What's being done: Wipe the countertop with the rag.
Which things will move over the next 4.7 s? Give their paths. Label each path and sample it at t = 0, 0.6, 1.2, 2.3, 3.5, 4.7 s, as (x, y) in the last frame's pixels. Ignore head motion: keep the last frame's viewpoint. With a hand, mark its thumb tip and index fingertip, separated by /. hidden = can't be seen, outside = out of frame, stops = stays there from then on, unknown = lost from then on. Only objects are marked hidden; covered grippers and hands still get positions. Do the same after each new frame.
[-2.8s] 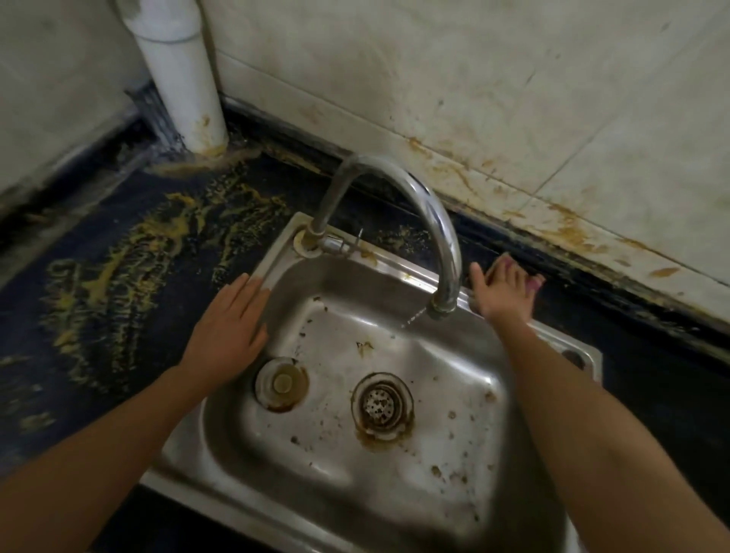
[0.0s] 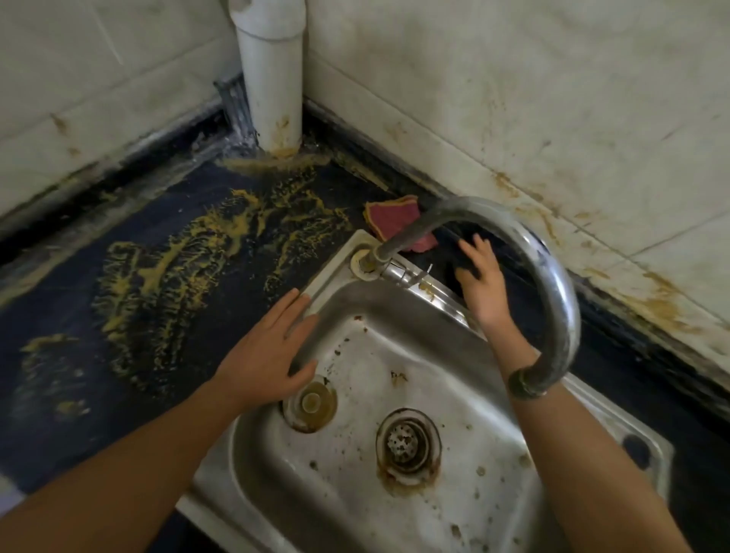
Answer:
pink rag with yellow trim: (398, 222) (398, 222) (408, 224) (375, 210) (370, 170) (332, 227)
left hand: (319, 354)/(310, 314) (125, 336)/(140, 313) (34, 335)/(55, 320) (34, 337)/(56, 323) (38, 338)/(58, 332) (38, 337)/(55, 326)
right hand: (459, 272)/(461, 245) (339, 315)/(342, 302) (337, 215)/(362, 204) (342, 221)/(356, 210) (350, 162)/(355, 151) (286, 234)/(320, 216)

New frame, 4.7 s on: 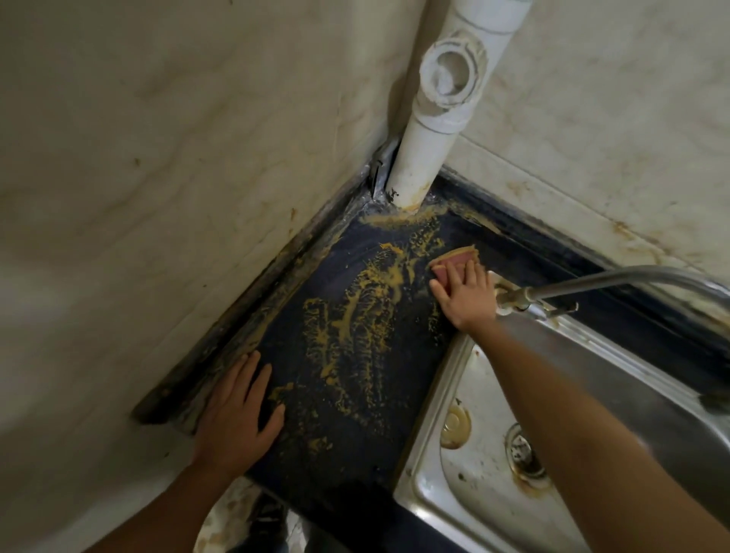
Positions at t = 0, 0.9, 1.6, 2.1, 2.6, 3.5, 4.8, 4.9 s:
pink rag with yellow trim: (455, 267) (339, 526) (362, 503) (466, 336) (439, 229) (395, 223) (311, 336) (381, 273)
left hand: (282, 387)/(262, 374) (283, 395)/(269, 354) (281, 396)/(266, 354) (283, 398)/(266, 360) (282, 385)/(266, 361) (283, 386)/(264, 360) (211, 436)/(198, 406) (239, 415)/(227, 386)
right hand: (433, 279)/(451, 260) outside/(331, 534) (325, 538)/(344, 494) (463, 331)/(469, 304) (416, 217)/(441, 213) (403, 214)/(390, 209) (335, 323)/(319, 313) (397, 266)/(382, 257)

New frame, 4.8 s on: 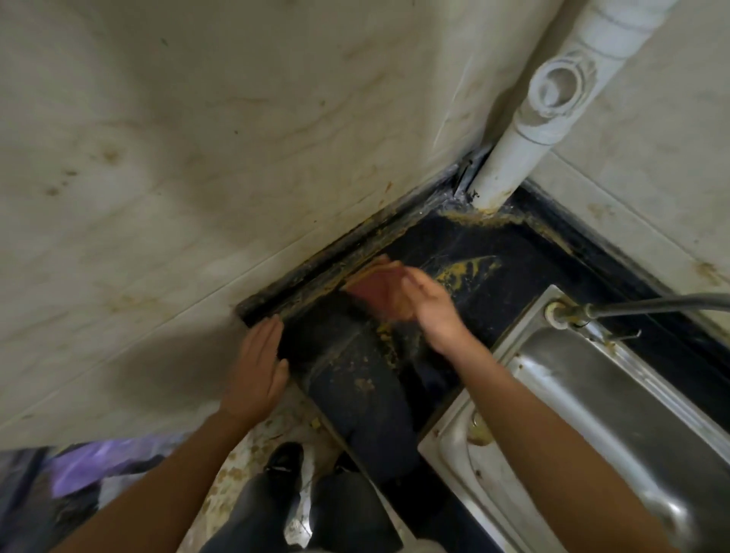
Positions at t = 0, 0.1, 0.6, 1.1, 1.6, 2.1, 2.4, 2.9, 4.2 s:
pink rag with yellow trim: (380, 290) (451, 254) (473, 261) (315, 397) (462, 282) (393, 339) (288, 451) (476, 295) (382, 348)
left hand: (285, 345)/(277, 324) (308, 336)/(301, 315) (305, 341)/(299, 323) (294, 345)/(294, 331) (304, 344)/(298, 327) (302, 352)/(300, 317) (298, 351)/(301, 316) (300, 357)/(303, 317) (359, 351)/(368, 321)
right hand: (403, 283)/(391, 272) (467, 250)/(455, 241) (443, 269)/(456, 255) (318, 444)/(291, 423) (468, 280)/(469, 257) (389, 371)/(386, 349) (304, 473)/(287, 460) (466, 294)/(464, 282) (400, 341)/(395, 309)

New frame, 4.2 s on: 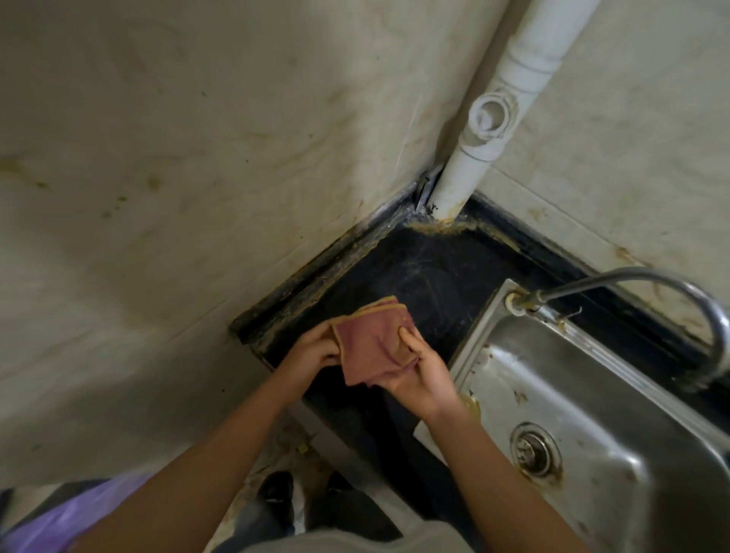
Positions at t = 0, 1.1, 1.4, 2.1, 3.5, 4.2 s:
pink rag with yellow trim: (374, 342) (362, 360) (427, 301) (404, 328) (418, 297) (343, 398)
left hand: (353, 349)/(357, 323) (334, 324)/(338, 348) (329, 319)/(335, 340) (292, 333)/(305, 346) (303, 362)/(294, 345) (306, 362)/(298, 344)
right hand: (393, 329)/(382, 307) (383, 353)/(377, 358) (460, 259)/(452, 270) (424, 308)/(435, 296) (409, 305)/(416, 287) (325, 424)/(329, 405)

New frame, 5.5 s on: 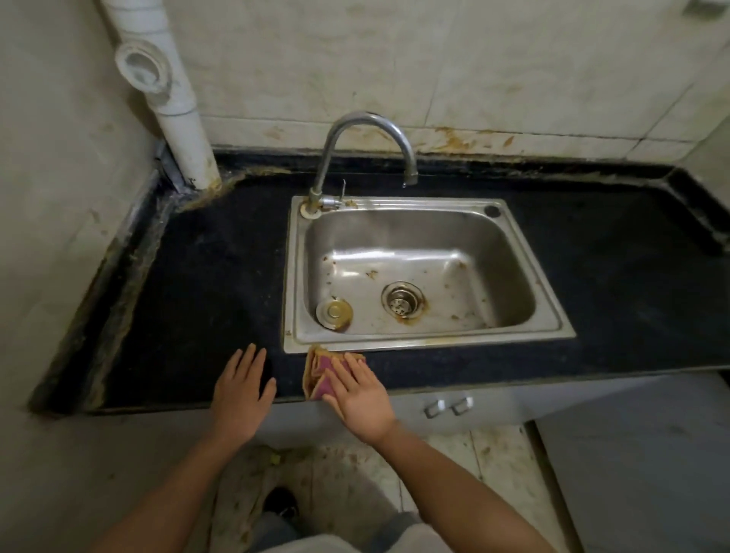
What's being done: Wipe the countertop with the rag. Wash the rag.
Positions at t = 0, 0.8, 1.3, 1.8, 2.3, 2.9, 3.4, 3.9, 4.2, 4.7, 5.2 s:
pink rag with yellow trim: (326, 373) (706, 340) (713, 274) (651, 249) (606, 282) (561, 292) (481, 274) (431, 238) (419, 243) (407, 245) (406, 247)
left hand: (271, 370)/(259, 339) (526, 370)/(503, 341) (690, 255)/(667, 229) (689, 176)/(681, 180) (618, 170)/(668, 169) (483, 266)/(508, 266) (403, 291)/(407, 291) (349, 213)/(341, 204) (359, 194)/(345, 175) (355, 195)/(348, 183) (356, 201)/(353, 193)
right hand: (330, 400)/(337, 397) (715, 342)/(709, 356) outside/(705, 255) (678, 221)/(665, 197) (596, 267)/(578, 257) (605, 251)/(630, 259) (517, 220)/(525, 221) (437, 214)/(435, 212) (424, 220)/(422, 220) (408, 225)/(407, 222) (408, 225)/(407, 224)

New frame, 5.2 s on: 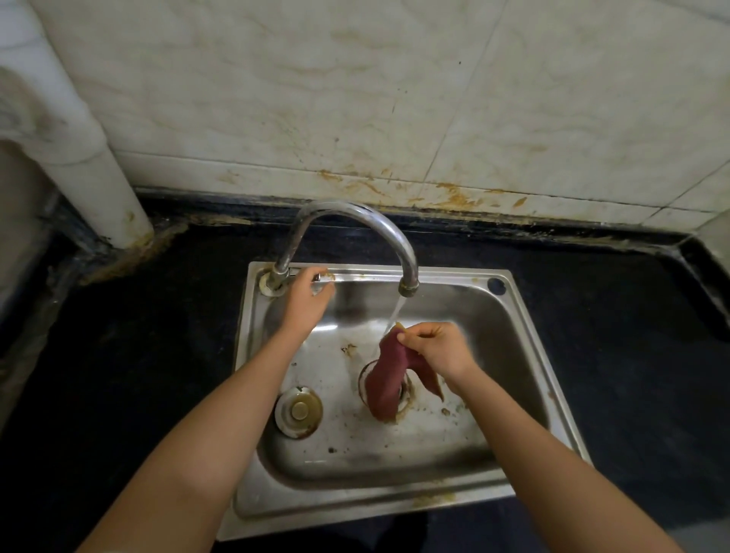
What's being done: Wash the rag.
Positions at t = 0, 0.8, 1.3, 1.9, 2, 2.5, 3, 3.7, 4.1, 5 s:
pink rag with yellow trim: (395, 372) (365, 333) (374, 336) (357, 337) (362, 339) (359, 323) (339, 326) (428, 325) (440, 327) (388, 333)
left hand: (331, 283)/(328, 270) (347, 299)/(348, 281) (365, 295)/(370, 302) (358, 281)/(370, 287) (357, 280)/(367, 284) (321, 294)/(330, 299) (291, 318)/(302, 322) (373, 299)/(380, 301) (401, 288)/(409, 290) (350, 302)/(363, 305)
right hand: (399, 336)/(397, 340) (372, 289)/(369, 302) (373, 287)/(372, 304) (375, 333)/(369, 338) (379, 336)/(381, 340) (392, 304)/(397, 315) (369, 289)/(368, 299) (470, 301)/(469, 316) (499, 301)/(501, 318) (432, 296)/(431, 312)

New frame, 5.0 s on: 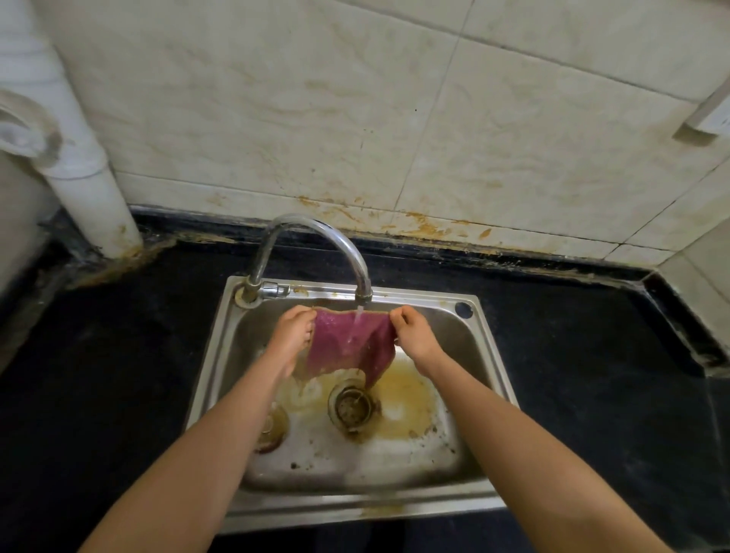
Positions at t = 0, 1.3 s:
left hand: (313, 312)/(325, 315) (321, 300)/(341, 306)
right hand: (391, 311)/(388, 324) (406, 301)/(407, 314)

